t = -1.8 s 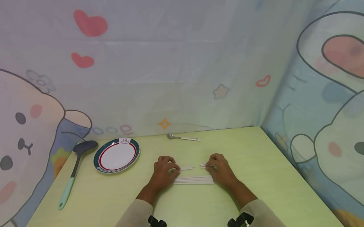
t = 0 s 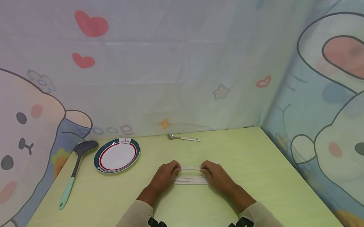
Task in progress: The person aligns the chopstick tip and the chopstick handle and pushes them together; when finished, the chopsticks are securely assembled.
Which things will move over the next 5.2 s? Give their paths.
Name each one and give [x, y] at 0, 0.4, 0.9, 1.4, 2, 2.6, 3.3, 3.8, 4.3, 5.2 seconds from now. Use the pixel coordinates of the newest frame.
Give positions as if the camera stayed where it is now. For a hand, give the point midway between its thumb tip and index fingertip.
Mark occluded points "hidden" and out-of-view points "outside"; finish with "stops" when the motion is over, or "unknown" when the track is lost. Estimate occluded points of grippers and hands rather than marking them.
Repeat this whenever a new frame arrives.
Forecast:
white chopstick handle: [180, 170] [181, 171] [183, 172] [182, 170] [182, 176] stops
white chopstick tip: [200, 169] [200, 171] [200, 172] [202, 170] [202, 176] stops
left hand: [179, 165] [183, 169] [187, 169] [181, 167] [180, 171] [178, 167] stops

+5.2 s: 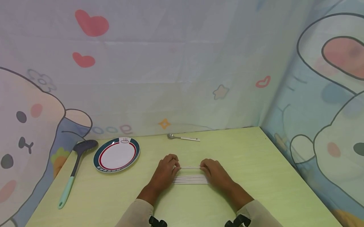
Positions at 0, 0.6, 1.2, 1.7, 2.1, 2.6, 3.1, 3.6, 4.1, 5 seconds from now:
white chopstick handle: [181, 168] [183, 171] [182, 168] [182, 173] stops
white chopstick tip: hidden [208, 164] [208, 164] [208, 164] [208, 164] [209, 163] [206, 164] [201, 166] stops

